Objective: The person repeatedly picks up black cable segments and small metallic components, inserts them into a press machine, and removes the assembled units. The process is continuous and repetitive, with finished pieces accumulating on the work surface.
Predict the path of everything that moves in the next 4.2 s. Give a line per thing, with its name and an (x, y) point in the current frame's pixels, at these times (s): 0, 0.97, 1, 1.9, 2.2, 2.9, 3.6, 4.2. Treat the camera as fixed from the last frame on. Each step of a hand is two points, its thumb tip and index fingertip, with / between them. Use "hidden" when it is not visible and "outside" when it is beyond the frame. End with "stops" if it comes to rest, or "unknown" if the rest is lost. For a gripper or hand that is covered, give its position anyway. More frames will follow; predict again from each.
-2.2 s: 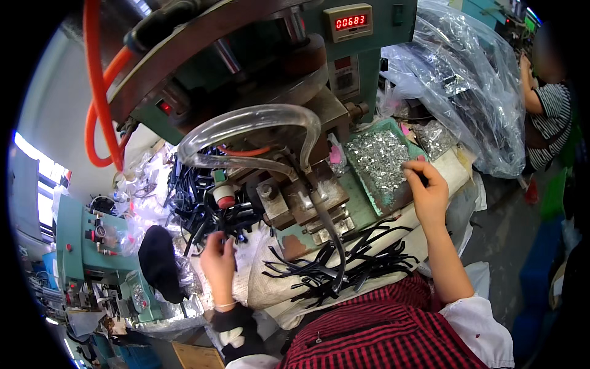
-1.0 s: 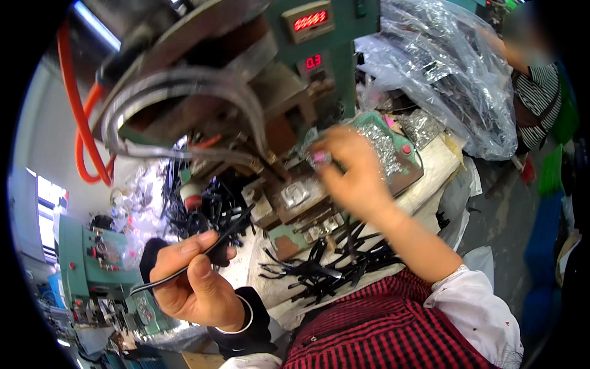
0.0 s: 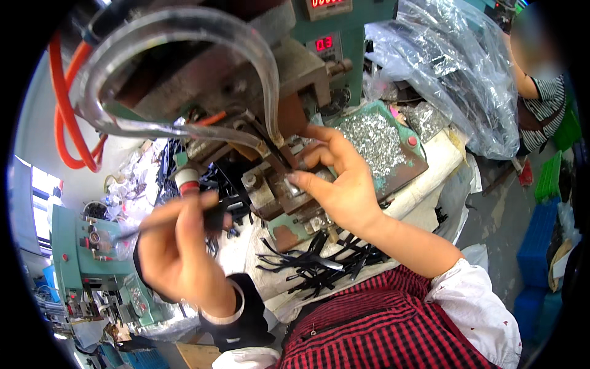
black curved plastic strip: (171, 222) (320, 225) (321, 225) (321, 219) (321, 219) hidden hidden hidden
black curved plastic strip: hidden hidden hidden hidden (204, 267) (219, 245) (321, 216) (319, 204)
left hand: (179, 201)/(184, 199) (324, 215)/(325, 211) (323, 214)/(323, 210) (207, 264)/(202, 264) (204, 279)/(198, 281) (241, 216)/(235, 219) (324, 216)/(326, 212) (211, 211)/(208, 207)
right hand: (296, 177)/(304, 132) (383, 173)/(384, 163) (375, 196)/(375, 189) (374, 160)/(372, 152) (365, 170)/(364, 164) (333, 191)/(317, 155) (360, 152)/(354, 141) (362, 136)/(355, 127)

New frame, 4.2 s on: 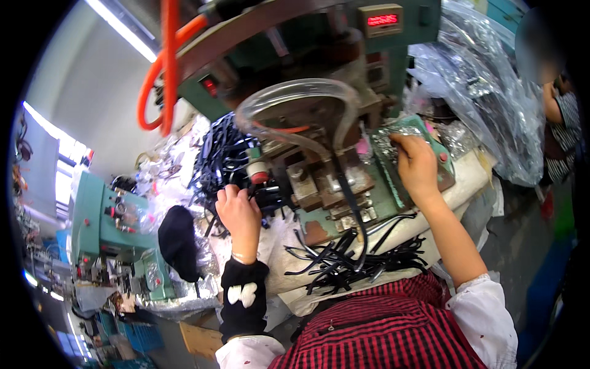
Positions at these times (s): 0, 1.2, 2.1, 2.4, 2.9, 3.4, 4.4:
black curved plastic strip: hidden (334, 221) (357, 211) (357, 211) (357, 211) hidden hidden
black curved plastic strip: hidden hidden hidden hidden (260, 235) (283, 255) (357, 210)
left hand: (249, 198)/(247, 193) (341, 225)/(342, 219) (241, 253)/(239, 248) (268, 214)/(266, 211) (259, 228)/(263, 224) (299, 234)/(297, 227) (234, 239)/(231, 234)
right hand: (400, 147)/(395, 138) (359, 191)/(358, 147) (382, 172)/(381, 163) (389, 159)/(387, 151) (350, 169)/(352, 152) (353, 187)/(353, 159) (413, 151)/(414, 144)

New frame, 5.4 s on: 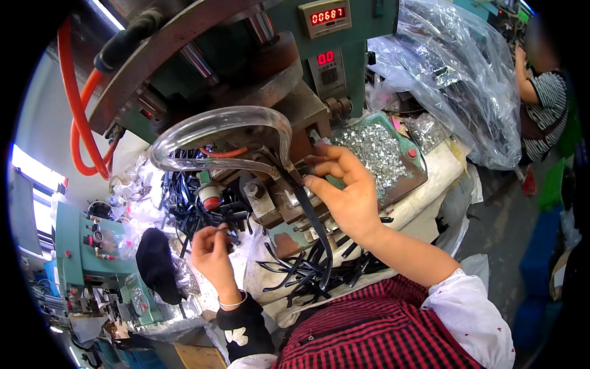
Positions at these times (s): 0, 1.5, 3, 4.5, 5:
black curved plastic strip: (219, 232) (321, 214) hidden hidden hidden
black curved plastic strip: hidden hidden (303, 238) (318, 225) hidden
left hand: (222, 229)/(219, 229) (195, 200)/(186, 197) (312, 236)/(311, 231) (225, 208)/(221, 201) (202, 219)/(198, 211)
right hand: (307, 183)/(313, 153) (358, 148)/(358, 142) (361, 168)/(358, 150) (347, 171)/(343, 161) (303, 199)/(303, 164)

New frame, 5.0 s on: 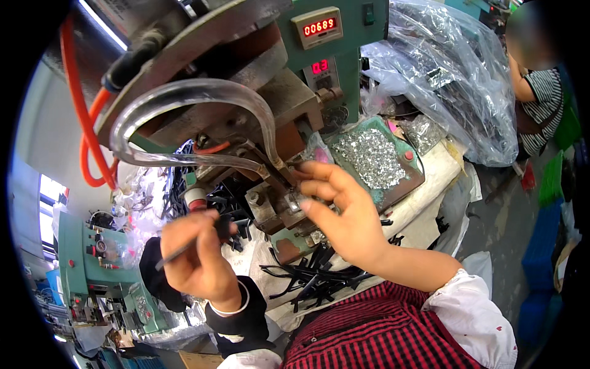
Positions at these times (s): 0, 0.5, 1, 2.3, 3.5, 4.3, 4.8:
black curved plastic strip: (192, 243) (323, 234) (336, 223) hidden hidden hidden hidden
black curved plastic strip: hidden hidden hidden (230, 261) (318, 227) (318, 227) hidden
black curved plastic strip: hidden hidden hidden hidden hidden (215, 234) (276, 248)
left hand: (206, 227)/(201, 218) (331, 240)/(330, 238) (204, 254)/(199, 249) (231, 254)/(223, 251) (244, 227)/(238, 223) (215, 235)/(217, 231) (286, 245)/(278, 240)
right hand: (303, 205)/(302, 171) (379, 156)/(381, 151) (377, 162)/(375, 156) (304, 205)/(304, 170) (355, 150)/(355, 143) (311, 184)/(306, 163) (335, 180)/(324, 155)

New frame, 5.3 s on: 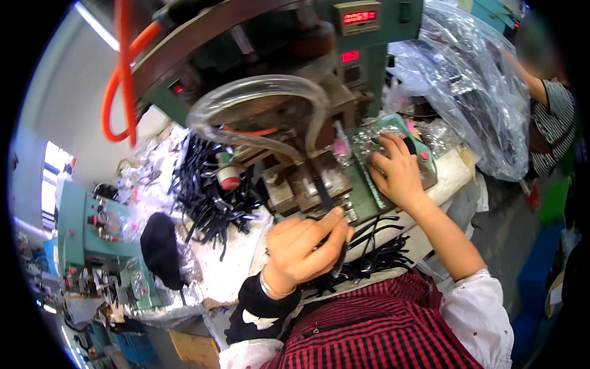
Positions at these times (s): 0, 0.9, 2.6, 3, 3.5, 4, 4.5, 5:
black curved plastic strip: hidden hidden (204, 222) (210, 218) (235, 216) (318, 232) (337, 214) (331, 215)
left hand: (345, 227)/(348, 223) (227, 220)/(225, 215) (230, 229)/(228, 222) (221, 213)/(213, 203) (228, 212)/(243, 214) (330, 232)/(324, 228) (348, 221)/(345, 217) (198, 234)/(195, 227)
right hand: (374, 168)/(374, 160) (407, 164)/(406, 157) (398, 157)/(399, 153) (414, 165)/(413, 159) (325, 176)/(332, 153) (369, 180)/(368, 158) (399, 151)/(402, 147) (390, 148)/(392, 138)

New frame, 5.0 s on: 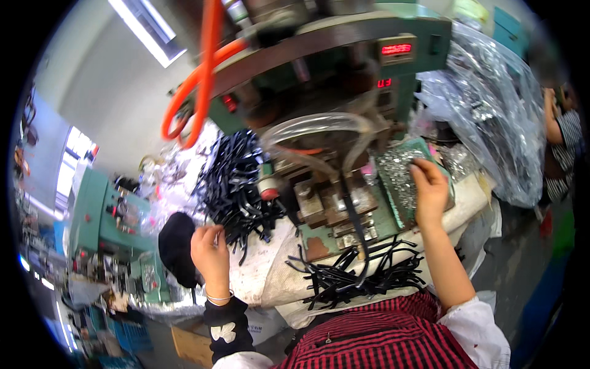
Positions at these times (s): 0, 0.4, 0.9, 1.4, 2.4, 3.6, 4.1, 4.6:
black curved plastic strip: hidden hidden (238, 227) (313, 260) (360, 231) (360, 231) hidden hidden
black curved plastic strip: hidden hidden hidden hidden hidden (242, 228) (350, 240) (356, 238)
left hand: (222, 234)/(221, 228) (239, 231)/(237, 226) (241, 225)/(238, 222) (319, 252)/(315, 252) (327, 277)/(325, 271) (243, 216)/(246, 215) (355, 239)/(355, 237) (364, 235)/(365, 232)
right hand: (414, 170)/(416, 161) (420, 192)/(420, 186) (353, 189)/(362, 170) (389, 212)/(392, 184) (425, 179)/(426, 175) (350, 191)/(354, 169) (404, 174)/(410, 163) (400, 183)/(400, 174)

